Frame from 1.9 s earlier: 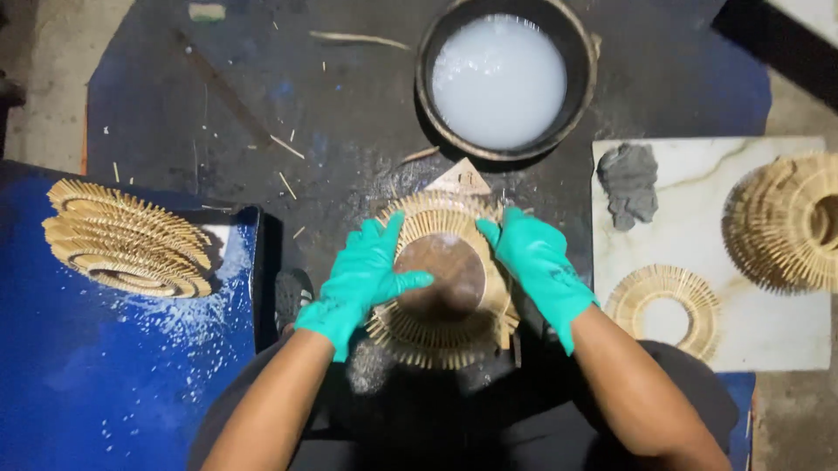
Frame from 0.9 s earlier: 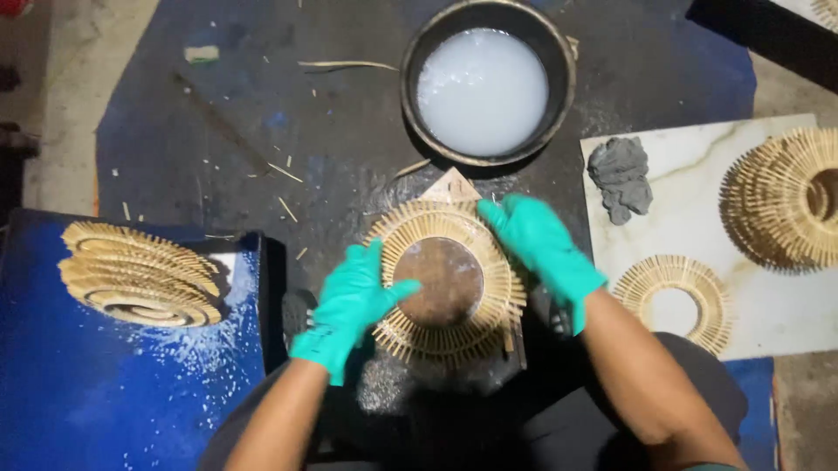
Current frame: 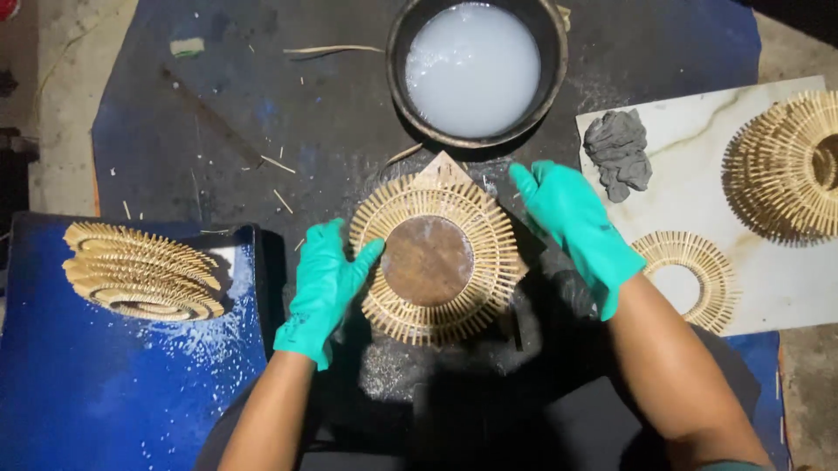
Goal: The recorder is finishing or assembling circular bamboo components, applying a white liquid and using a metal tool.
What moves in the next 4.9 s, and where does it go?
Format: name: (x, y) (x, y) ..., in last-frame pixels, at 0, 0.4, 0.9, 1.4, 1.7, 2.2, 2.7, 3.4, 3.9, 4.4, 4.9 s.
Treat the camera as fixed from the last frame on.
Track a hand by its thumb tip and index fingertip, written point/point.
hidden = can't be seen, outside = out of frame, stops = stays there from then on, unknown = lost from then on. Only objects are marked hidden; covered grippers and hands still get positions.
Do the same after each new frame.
spoked bamboo ring on a round wooden disc: (433, 262) (428, 264) (427, 265) (421, 268) (424, 265) (417, 273) (418, 276) (420, 273) (418, 271) (419, 266) (412, 270)
left hand: (382, 251)/(346, 224) (401, 270)/(349, 221) (413, 280)/(355, 231) (404, 280)/(355, 229) (400, 282)/(350, 243) (408, 280)/(363, 213) (398, 286)/(358, 224) (402, 284)/(359, 224) (407, 284)/(360, 224) (367, 279)/(323, 251) (360, 270)/(320, 259)
right hand: (507, 172)/(526, 189) (481, 210)/(503, 232) (466, 199)/(489, 204) (453, 199)/(476, 208) (458, 182)/(481, 190) (446, 222)/(470, 227) (451, 196)/(478, 202) (446, 194)/(470, 193) (437, 211)/(468, 214) (510, 210)/(528, 227) (473, 217)/(496, 220)

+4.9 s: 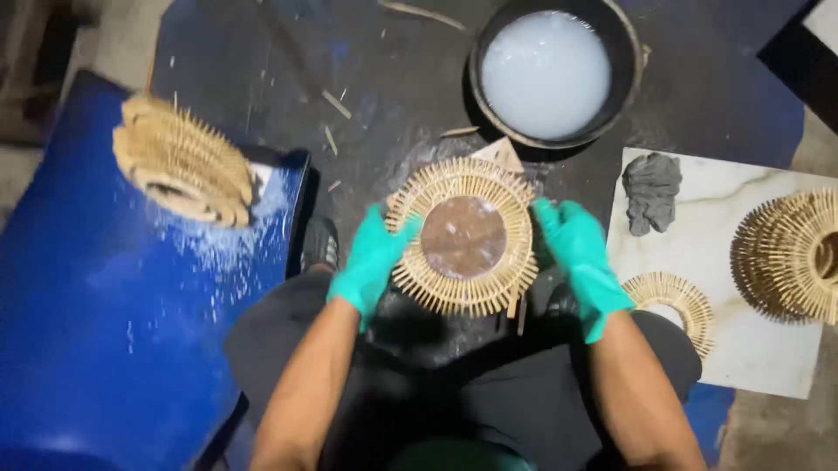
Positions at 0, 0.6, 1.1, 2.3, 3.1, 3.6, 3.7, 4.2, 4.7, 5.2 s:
spoked bamboo ring on a round wooden disc: (462, 237) (465, 238) (535, 266) (474, 231) (463, 242) (460, 216) (458, 218) stops
long metal knife: (525, 298) (525, 298) (525, 298) (547, 273) (544, 261) (743, 280) (783, 344) (610, 383) (557, 355) (553, 360)
left hand: (418, 220)/(378, 201) (382, 206)/(398, 223) (529, 269)/(542, 252) (502, 245)/(490, 212) (481, 279)/(475, 207) (459, 248)/(441, 195) (459, 245)/(443, 194) (484, 254)/(444, 196) (483, 259)/(455, 196) (481, 258)/(458, 194)
right hand: (536, 205)/(552, 216) (576, 213)/(581, 234) (562, 210)/(547, 199) (525, 264)/(525, 277) (530, 296)/(522, 313) (655, 334)/(646, 313) (701, 349)/(702, 303) (641, 337)/(639, 302) (560, 320)/(561, 300) (553, 317)/(553, 298)

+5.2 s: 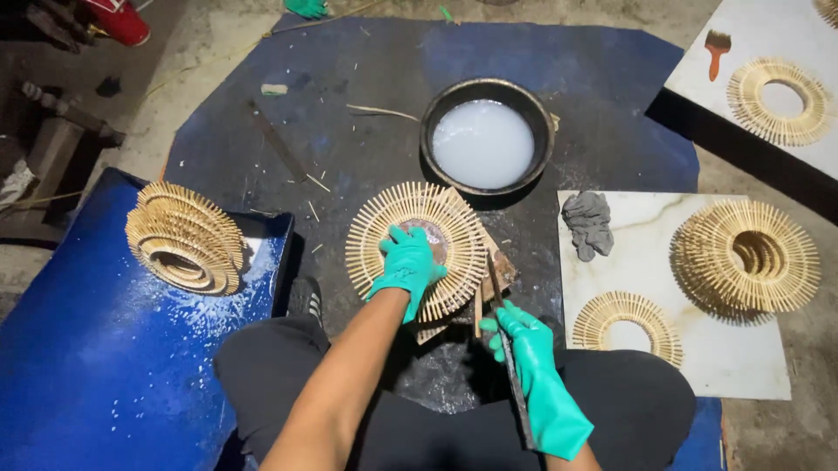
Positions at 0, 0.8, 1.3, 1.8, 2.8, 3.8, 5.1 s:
left hand: (438, 278)/(411, 228) (438, 277)/(420, 225) (441, 274)/(425, 229) (447, 270)/(430, 225) (435, 283)/(442, 224) (445, 281)/(452, 232) (454, 273)/(448, 221)

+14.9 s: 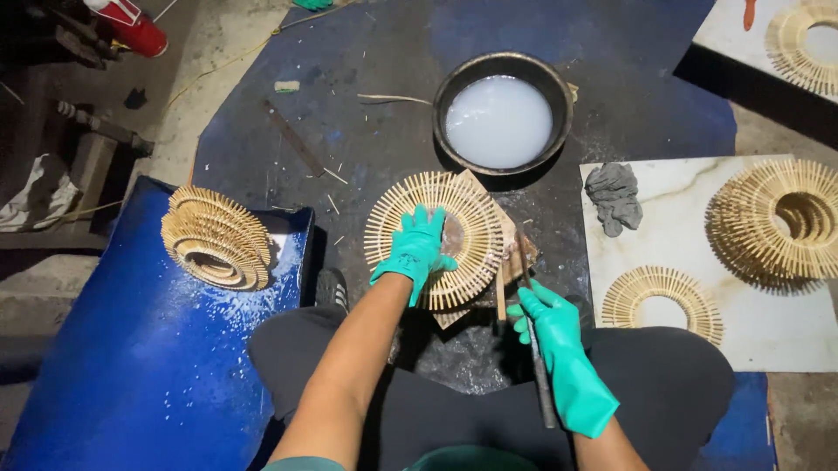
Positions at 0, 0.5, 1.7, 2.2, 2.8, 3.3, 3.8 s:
left hand: (453, 270)/(441, 207) (445, 271)/(443, 206) (451, 258)/(436, 202) (446, 263)/(442, 209) (443, 262)/(445, 209) (437, 266)/(422, 229) (440, 263)/(420, 228)

